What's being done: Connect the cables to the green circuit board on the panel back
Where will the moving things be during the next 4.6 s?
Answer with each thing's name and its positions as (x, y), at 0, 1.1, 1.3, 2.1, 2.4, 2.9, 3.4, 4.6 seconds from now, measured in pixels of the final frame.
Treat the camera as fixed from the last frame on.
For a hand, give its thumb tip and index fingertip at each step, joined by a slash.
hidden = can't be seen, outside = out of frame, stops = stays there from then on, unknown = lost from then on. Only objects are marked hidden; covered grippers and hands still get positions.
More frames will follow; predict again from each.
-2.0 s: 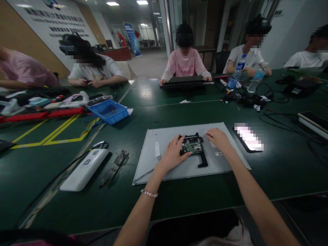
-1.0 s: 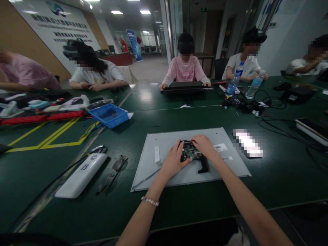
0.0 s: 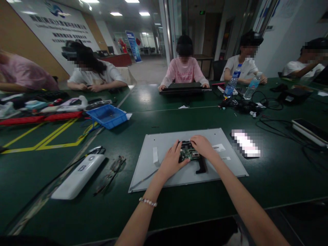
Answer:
short white tape strip: (216, 146) (212, 147) (210, 148) (201, 150) (201, 153) stops
left hand: (188, 160)/(183, 142) (196, 162)/(199, 152) (196, 162)/(199, 152) (200, 162)/(202, 154) (199, 161)/(202, 155) (187, 153)/(188, 142) (155, 155)/(158, 149) (159, 157)/(161, 148)
right hand: (192, 141)/(190, 142) (216, 150)/(213, 148) (213, 150)/(211, 150) (203, 152)/(201, 151) (206, 155)/(203, 155) (209, 154)/(206, 154) (209, 154)/(206, 154) (164, 178)/(160, 169)

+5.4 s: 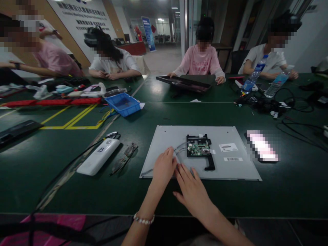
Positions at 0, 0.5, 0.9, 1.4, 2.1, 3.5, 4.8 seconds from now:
long white tape strip: (175, 156) (174, 155) (171, 149) (170, 146) hidden (166, 143) (166, 143)
small white tape piece: (201, 136) (201, 136) (201, 136) (201, 136) (202, 135) (214, 132) (214, 132)
short white tape strip: (213, 152) (213, 152) (212, 149) (221, 145) hidden (222, 143) (222, 143)
left hand: (174, 158)/(175, 149) (176, 159)/(174, 150) (180, 167)/(184, 158) (167, 155)/(174, 149) (178, 151)/(181, 145) (196, 143)/(191, 131) (192, 154)/(191, 131)
right hand: (174, 193)/(173, 169) (210, 165)/(205, 156) (216, 153)/(212, 148) (223, 146)/(222, 145) (203, 137)/(201, 135) (221, 143)/(217, 138) (217, 135)/(216, 135)

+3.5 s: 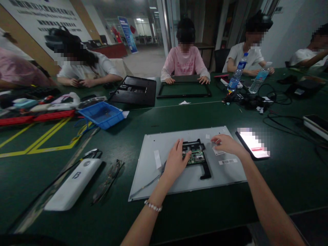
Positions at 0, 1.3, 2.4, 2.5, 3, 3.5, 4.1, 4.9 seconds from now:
small white tape piece: (208, 137) (207, 136) (205, 134) (197, 137) (184, 142) stops
left hand: (189, 152)/(183, 139) (186, 166)/(183, 139) (184, 169)/(183, 141) (184, 169)/(183, 141) (183, 169)/(183, 142) (185, 170)/(181, 140) (185, 151)/(179, 136) (203, 168)/(206, 157)
right hand: (216, 147)/(211, 142) (211, 139)/(209, 139) (206, 136)/(203, 135) (199, 137)/(197, 137) (189, 144)/(186, 144) (189, 144)/(186, 144) (216, 141)/(211, 139) (218, 146)/(214, 142)

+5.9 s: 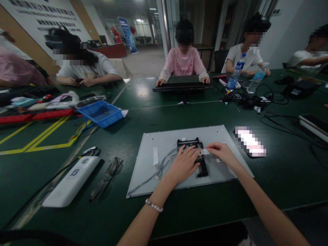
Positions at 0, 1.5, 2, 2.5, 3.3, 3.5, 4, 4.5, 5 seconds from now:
long white tape strip: (155, 156) (155, 156) (155, 156) (155, 156) (155, 155) (155, 155) (158, 156) (163, 162) (165, 164)
left hand: (200, 163)/(202, 151) (196, 164)/(204, 152) (196, 165)/(204, 155) (196, 165)/(204, 156) (156, 152)/(157, 140) (155, 153)/(157, 143) (156, 150)/(158, 149) (161, 155)/(163, 154) (164, 163)/(167, 161)
right hand: (208, 150)/(206, 149) (208, 152)/(204, 153) (206, 154)/(203, 152) (208, 152)/(204, 151) (210, 151)/(205, 150) (209, 153)/(204, 152) (205, 149)/(199, 148) (167, 183)/(164, 174) (167, 184)/(165, 175)

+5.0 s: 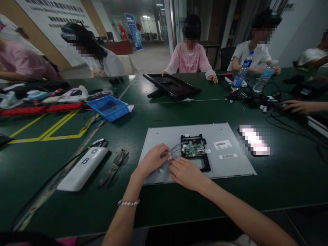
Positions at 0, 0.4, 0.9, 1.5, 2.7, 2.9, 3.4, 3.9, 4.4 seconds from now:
short white tape strip: (208, 151) (208, 151) (208, 151) (208, 151) (210, 151) (210, 151) (229, 141) (223, 143) (222, 144)
left hand: (168, 156)/(171, 154) (169, 160)/(170, 153) (168, 154)/(170, 154) (170, 159)/(170, 154) (175, 170)/(175, 170) (173, 170)/(174, 171) (168, 153)/(167, 148) (173, 154)/(172, 145) (173, 155)/(170, 153)
right hand: (171, 176)/(169, 167) (167, 187)/(167, 173) (169, 191)/(167, 176) (171, 187)/(169, 179) (211, 155)/(208, 151) (211, 154)/(210, 152) (228, 142)/(227, 138) (224, 144)/(220, 142) (222, 145)/(220, 143)

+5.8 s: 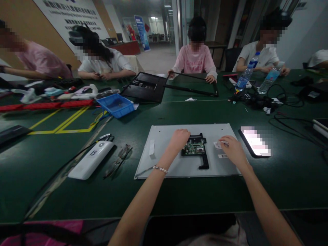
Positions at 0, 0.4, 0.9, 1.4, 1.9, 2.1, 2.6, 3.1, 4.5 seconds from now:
small white tape piece: (188, 134) (186, 126) (184, 129) (184, 129) (184, 129) (184, 129) (186, 129) (206, 132) (209, 131)
left hand: (187, 136)/(188, 138) (185, 127)/(186, 129) (185, 137)/(186, 127) (185, 154)/(184, 133) stops
right hand: (223, 143)/(219, 142) (222, 143)/(219, 142) (221, 145)/(218, 140) (217, 146)/(215, 141) (216, 142)/(214, 138) (201, 134)/(198, 131) (188, 130)/(188, 131) (210, 135)/(207, 130) (212, 133)/(210, 133)

